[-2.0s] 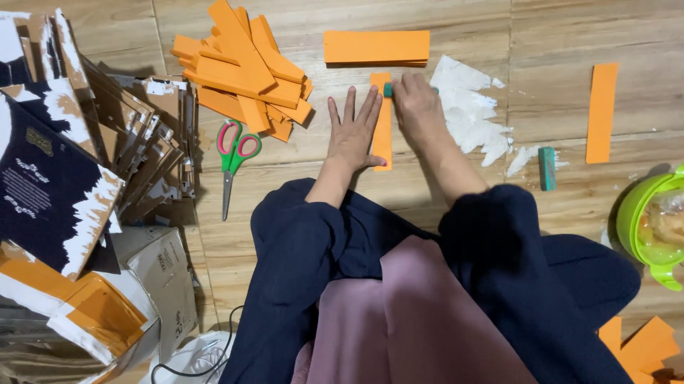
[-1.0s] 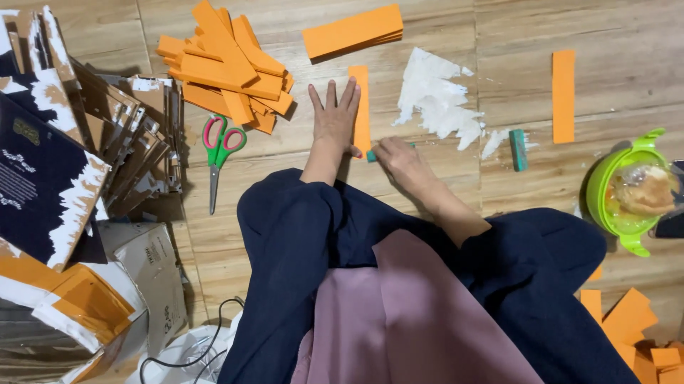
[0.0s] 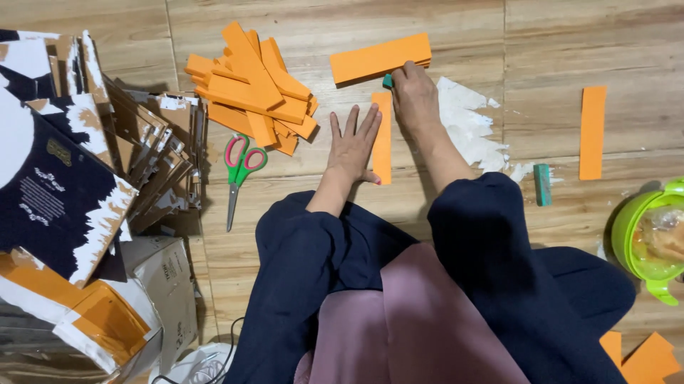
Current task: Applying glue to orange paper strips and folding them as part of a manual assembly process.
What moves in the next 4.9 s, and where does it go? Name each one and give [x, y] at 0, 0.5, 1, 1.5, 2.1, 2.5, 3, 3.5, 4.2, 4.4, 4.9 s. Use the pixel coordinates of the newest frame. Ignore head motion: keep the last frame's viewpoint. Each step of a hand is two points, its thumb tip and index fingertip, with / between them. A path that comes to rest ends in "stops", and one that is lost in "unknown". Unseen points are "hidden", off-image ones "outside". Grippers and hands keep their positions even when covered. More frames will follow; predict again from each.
teal rectangular block: [402, 81] [408, 206] [527, 212] [526, 205] stops
orange paper strip: [382, 139] [380, 139] [382, 144] [247, 65] stops
orange paper strip: hidden hidden hidden hidden [395, 58] [395, 59] [396, 57] [421, 165] [412, 150] [416, 159] [413, 161]
left hand: [377, 184]/[377, 112] [378, 181]/[378, 115] [379, 154]/[378, 140] [327, 84]/[328, 61] [358, 81]/[365, 74] [357, 81]/[363, 71] [361, 81]/[366, 64] [397, 179]/[400, 168] [376, 159]/[376, 154] [376, 165]/[376, 155] [386, 165]/[384, 164]
right hand: [397, 85]/[397, 79] [403, 209]/[401, 203] [489, 184]/[505, 169] [487, 172]/[506, 163] [486, 169]/[496, 160] [485, 169]/[496, 159] [484, 168]/[496, 160] [454, 163]/[453, 158] [451, 169]/[473, 146] [412, 180]/[413, 163] [411, 159]/[415, 157]

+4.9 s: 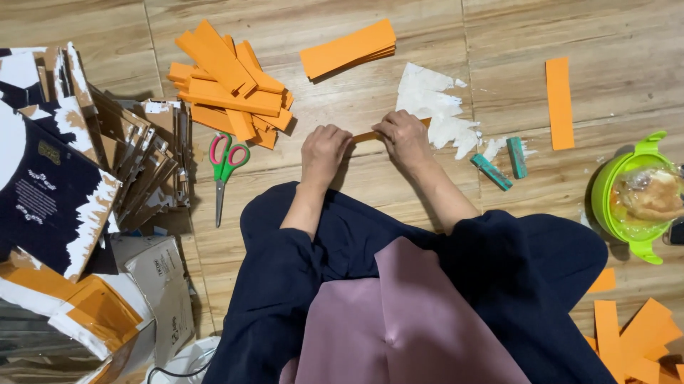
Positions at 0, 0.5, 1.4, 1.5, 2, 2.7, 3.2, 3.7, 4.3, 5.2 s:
orange paper strip: [376, 133] [378, 129] [376, 121] [375, 122] [377, 124] [376, 123] [372, 121] [371, 123] [375, 124] [365, 105]
left hand: [350, 139]/[348, 139] [350, 133]/[346, 138] [348, 134]/[344, 139] [348, 134]/[344, 139] [349, 137]/[333, 129] [398, 175]/[391, 128] [396, 164]/[387, 121] [396, 167]/[387, 122] [393, 170]/[389, 124] [351, 106]/[351, 78]
right hand: [375, 132]/[378, 131] [373, 134]/[380, 135] [373, 127]/[378, 128] [373, 128]/[378, 128] [372, 129]/[377, 128] [398, 131]/[400, 126] [407, 122]/[409, 119] [412, 120]/[413, 118] [373, 156]/[391, 121] [383, 151]/[381, 155]

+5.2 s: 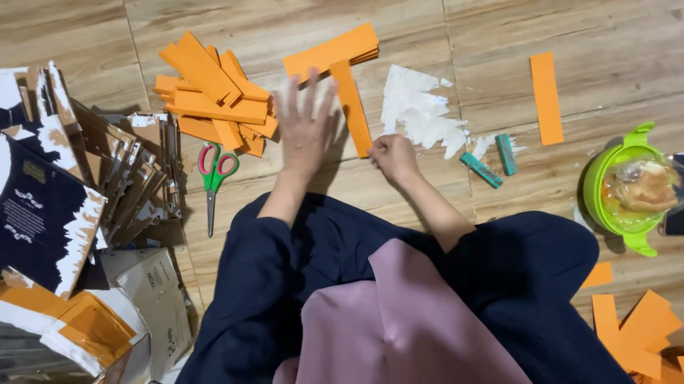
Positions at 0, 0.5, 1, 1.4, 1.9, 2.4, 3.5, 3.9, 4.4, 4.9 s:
teal rectangular block: [482, 170] [482, 170] [371, 143] [357, 89] [355, 97] [375, 157] [447, 115] stops
orange paper strip: [352, 108] [350, 117] [348, 118] [347, 116] [348, 116] [347, 119] [347, 130] [235, 69] [214, 77] [214, 77]
orange paper strip: hidden hidden hidden hidden hidden hidden hidden hidden [336, 49] [329, 24]
left hand: [336, 110]/[334, 82] [361, 147]/[356, 103] [357, 159]/[350, 97] [358, 160]/[343, 97] [358, 159]/[342, 97] [355, 164]/[344, 97] [333, 127]/[337, 128] [266, 80]/[255, 46] [303, 79]/[308, 73] [300, 53]/[301, 50]
right hand: [372, 152]/[370, 156] [448, 142]/[450, 136] [370, 147]/[371, 143] [356, 95]/[357, 94] [354, 102]/[357, 100] [373, 161]/[375, 156] [440, 123]/[450, 110] [391, 141]/[395, 110] [392, 138]/[390, 114] [394, 138]/[391, 115]

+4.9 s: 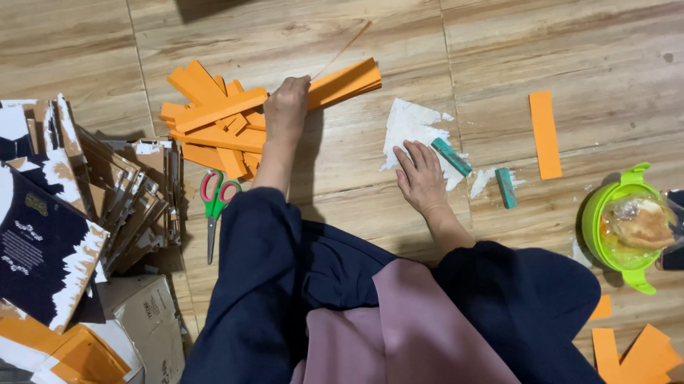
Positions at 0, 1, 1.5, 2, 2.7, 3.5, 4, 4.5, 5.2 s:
orange paper strip: [336, 57] [368, 168] [364, 161] [362, 159] [370, 162] [364, 161] [366, 160] [367, 157] [355, 139]
left hand: [305, 84]/[306, 81] [335, 179]/[334, 183] [335, 175]/[333, 176] [332, 171]/[331, 173] [389, 211]/[381, 166] [386, 203]/[381, 164] [388, 202]/[383, 164] [363, 197]/[337, 164] [334, 143]/[331, 112]
right hand: [396, 170]/[394, 147] [369, 176]/[372, 178] [366, 169]/[372, 169] [367, 164]/[372, 167] [385, 162]/[381, 164] [407, 158]/[407, 158] [397, 164]/[396, 147] [380, 190]/[401, 154] [376, 179]/[374, 182]

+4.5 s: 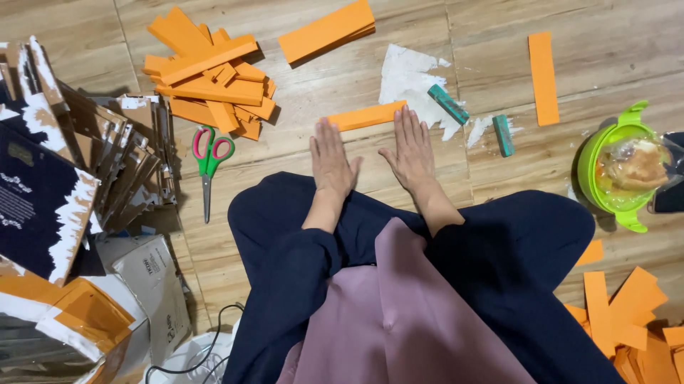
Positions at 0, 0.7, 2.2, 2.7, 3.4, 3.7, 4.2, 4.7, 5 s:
teal rectangular block: [449, 105] [449, 105] [373, 107] [362, 56] [384, 144] [374, 86] [399, 78] [444, 123] [444, 123]
orange paper strip: [363, 116] [351, 98] [350, 107] [350, 108] [352, 107] [352, 107] [342, 123] [328, 93] [218, 79]
left hand: [361, 159]/[333, 126] [329, 98]/[325, 62] [359, 148]/[346, 85] [360, 150]/[339, 84] [362, 149]/[344, 84] [360, 149]/[343, 84] [342, 108]/[347, 101] [319, 99]/[326, 93] [250, 71]/[251, 60]
right hand: [377, 150]/[397, 112] [373, 139]/[371, 142] [359, 106]/[359, 105] [347, 58]/[346, 53] [371, 149]/[374, 144] [357, 91]/[359, 88] [388, 87]/[392, 78] [389, 149]/[395, 120] [367, 154]/[377, 128]

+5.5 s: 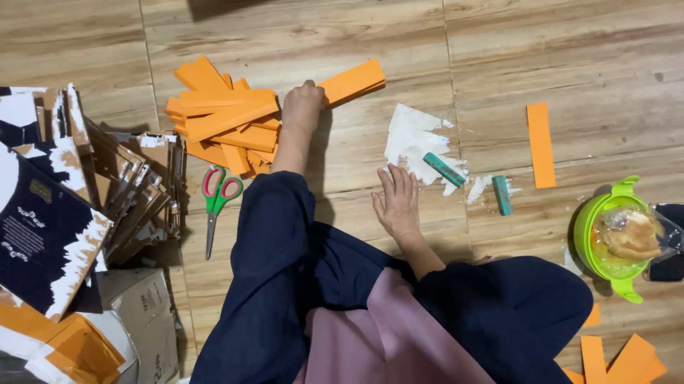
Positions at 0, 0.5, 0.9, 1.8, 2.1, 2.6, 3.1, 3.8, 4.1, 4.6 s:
orange paper strip: [346, 82] [343, 82] [345, 79] [364, 172] [365, 168] [360, 161] stops
left hand: [318, 106]/[317, 98] [317, 106]/[317, 99] [312, 89]/[314, 94] [330, 180]/[327, 183] [333, 180]/[333, 180] [328, 173]/[327, 173] [329, 173]/[322, 173] [385, 205]/[374, 162] stops
right hand: [371, 193]/[378, 169] [371, 193]/[378, 170] [372, 194]/[380, 170] [360, 176]/[369, 181] [362, 176]/[365, 178] [361, 171]/[363, 168] [361, 169]/[364, 167] [393, 165]/[394, 163] [395, 163]/[396, 161] [403, 157]/[403, 155]

